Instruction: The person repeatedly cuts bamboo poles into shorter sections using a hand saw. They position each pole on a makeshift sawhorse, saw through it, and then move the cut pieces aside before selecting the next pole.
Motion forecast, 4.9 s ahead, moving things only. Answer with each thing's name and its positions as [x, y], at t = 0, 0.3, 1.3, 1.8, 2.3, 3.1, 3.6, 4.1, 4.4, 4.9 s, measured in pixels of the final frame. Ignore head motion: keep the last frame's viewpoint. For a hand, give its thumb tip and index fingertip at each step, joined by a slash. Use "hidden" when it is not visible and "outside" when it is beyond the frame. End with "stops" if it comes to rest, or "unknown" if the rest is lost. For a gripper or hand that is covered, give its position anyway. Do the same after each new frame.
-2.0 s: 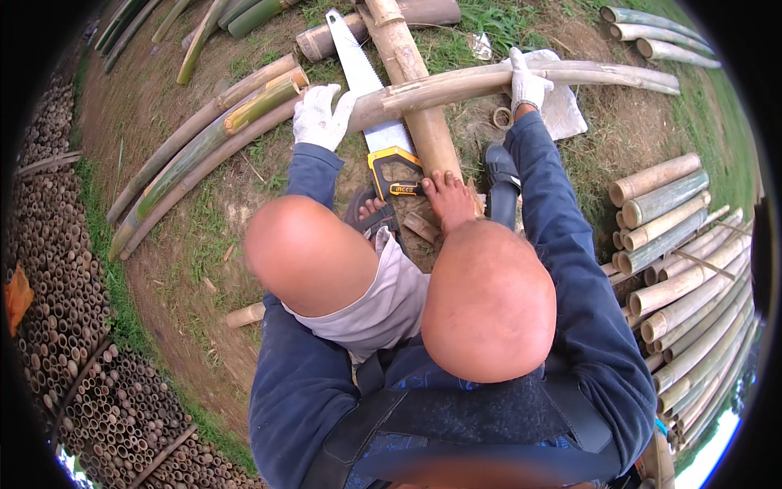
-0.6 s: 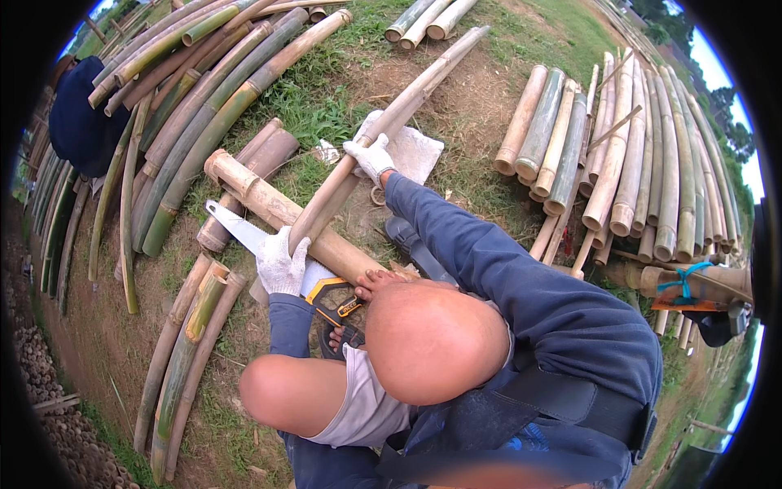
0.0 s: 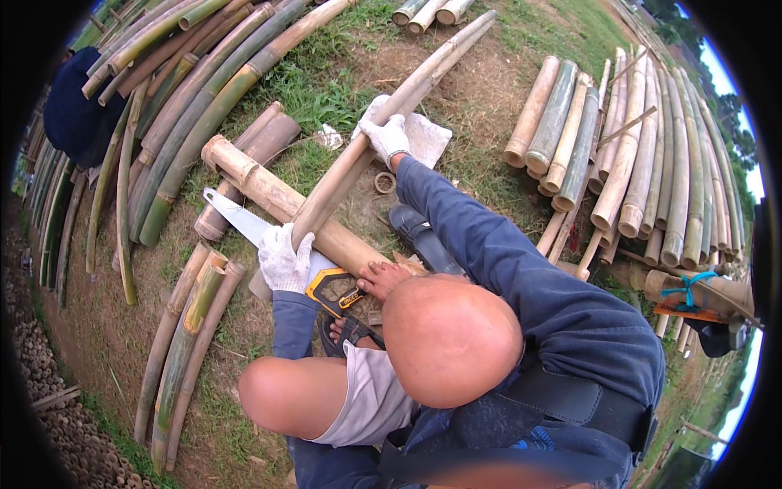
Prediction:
thick pale bamboo pole: [385, 126] [385, 127] [373, 141] [364, 129] [369, 124] [387, 131] [369, 146] [365, 144] stops
thin bamboo measuring stick: [393, 104] [393, 104] [361, 125] [352, 112] [368, 103] [377, 120] [360, 138] [370, 124] stops
hand saw with yellow and black handle: [291, 257] [291, 257] [291, 257] [291, 257] [291, 257] [291, 257] [291, 257] [299, 261] [300, 258] [296, 276]
left hand: [308, 237]/[290, 225] [308, 239]/[290, 226] [295, 255]/[266, 232] [280, 234]/[256, 214] [290, 240]/[263, 220] [309, 256]/[284, 238] [282, 276]/[260, 243] [273, 273]/[254, 254] [263, 267]/[255, 264] [285, 267]/[280, 272]
right hand: [359, 123]/[387, 121] [358, 126]/[387, 122] [334, 158]/[328, 144] [320, 139]/[315, 127] [329, 152]/[324, 147] [337, 187]/[315, 182] [324, 212]/[303, 199] [339, 315]/[331, 295] [355, 308]/[344, 289] [340, 336]/[340, 321]

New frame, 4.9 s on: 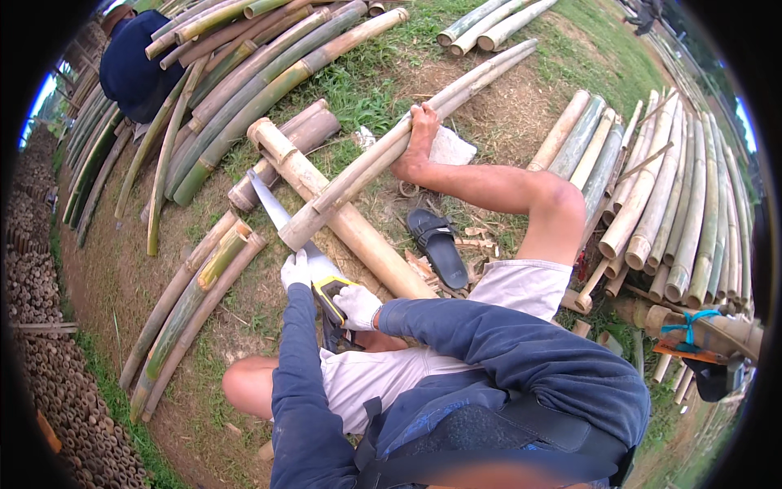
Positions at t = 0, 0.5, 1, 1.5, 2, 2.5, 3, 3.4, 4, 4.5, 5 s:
thick pale bamboo pole: [401, 144] [401, 144] [401, 148] [393, 158] [388, 158] [379, 160] [388, 156] [394, 159] [399, 145] [383, 155] [380, 155]
hand saw with yellow and black handle: [312, 257] [302, 246] [331, 233] [350, 244] [372, 272] [358, 256] [315, 207] [323, 217] [312, 214] [315, 230] [289, 200]
left hand: [304, 248]/[298, 253] [274, 234]/[279, 232] [298, 210]/[298, 211] [311, 208]/[299, 218] [307, 207]/[296, 218] [306, 204]/[295, 215] [305, 217]/[301, 209] [322, 244]/[300, 214] [311, 244]/[293, 218] [308, 243]/[286, 220] [309, 241]/[286, 220]
right hand: [341, 320]/[344, 307] [357, 320]/[351, 302] [375, 300]/[376, 283] [389, 300]/[389, 273] [411, 330]/[409, 299] [396, 313]/[396, 282] [351, 268]/[352, 240] [357, 275]/[357, 246] [343, 269]/[344, 242] [353, 294]/[353, 260] [323, 252]/[325, 228]

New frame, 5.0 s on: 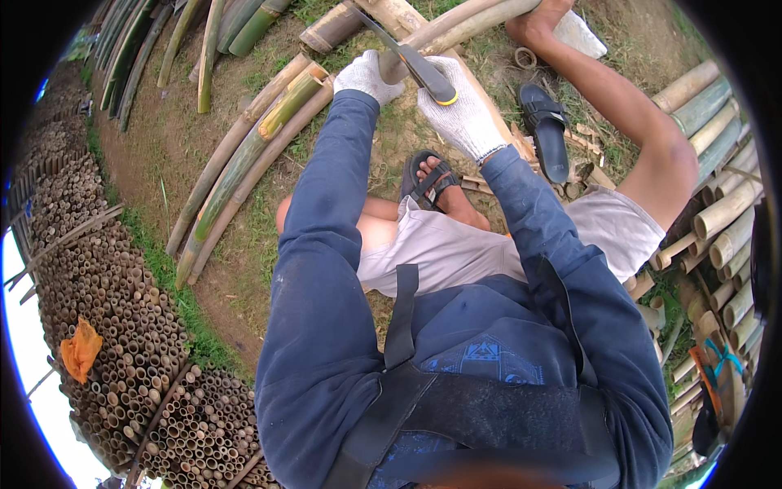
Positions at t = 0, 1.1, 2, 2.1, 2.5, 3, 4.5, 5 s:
thick pale bamboo pole: [489, 17] [488, 13] [489, 9] [490, 4] [464, 16] [443, 18] outside outside
hand saw with yellow and black handle: [389, 39] [389, 45] [470, 142] [455, 122] [449, 117] [415, 73] [421, 80] [459, 130]
left hand: [401, 89]/[374, 63] [398, 81]/[372, 57] [397, 76]/[367, 52] [398, 75]/[368, 53] [394, 75]/[365, 45] [391, 75]/[360, 48] [395, 71]/[369, 48] [395, 70]/[368, 49]
right hand: [427, 104]/[433, 77] [432, 119]/[435, 86] [516, 244]/[522, 209] [500, 208]/[503, 171] [487, 203]/[493, 168] [456, 158]/[459, 122] [468, 150]/[469, 117] [504, 213]/[504, 179]

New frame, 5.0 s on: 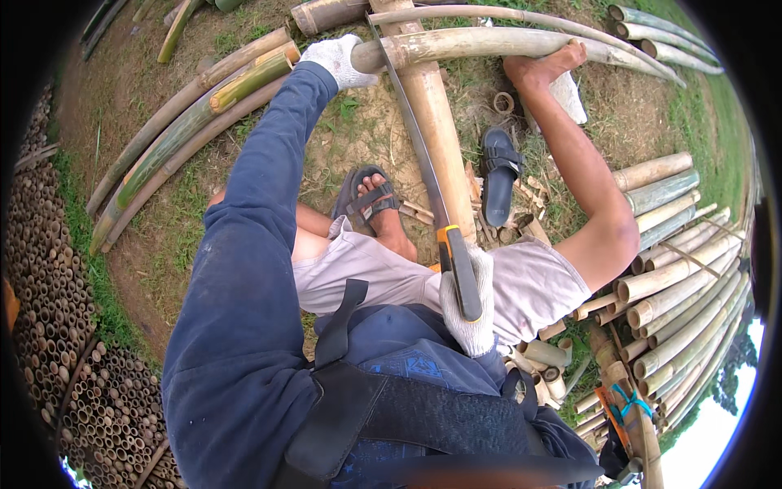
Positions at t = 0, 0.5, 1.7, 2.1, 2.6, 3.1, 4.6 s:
thick pale bamboo pole: [507, 42] [469, 42] [405, 52] [408, 46] [421, 41] [426, 41] [488, 38]
hand saw with yellow and black handle: [425, 165] [431, 181] [433, 205] [404, 112] [383, 49] [387, 57] [418, 138]
right hand: [446, 257]/[456, 227] [442, 274]/[457, 244] [450, 288]/[460, 260] [411, 198]/[428, 165] [386, 123]/[404, 94] [391, 133]/[409, 106] [437, 226]/[447, 199]

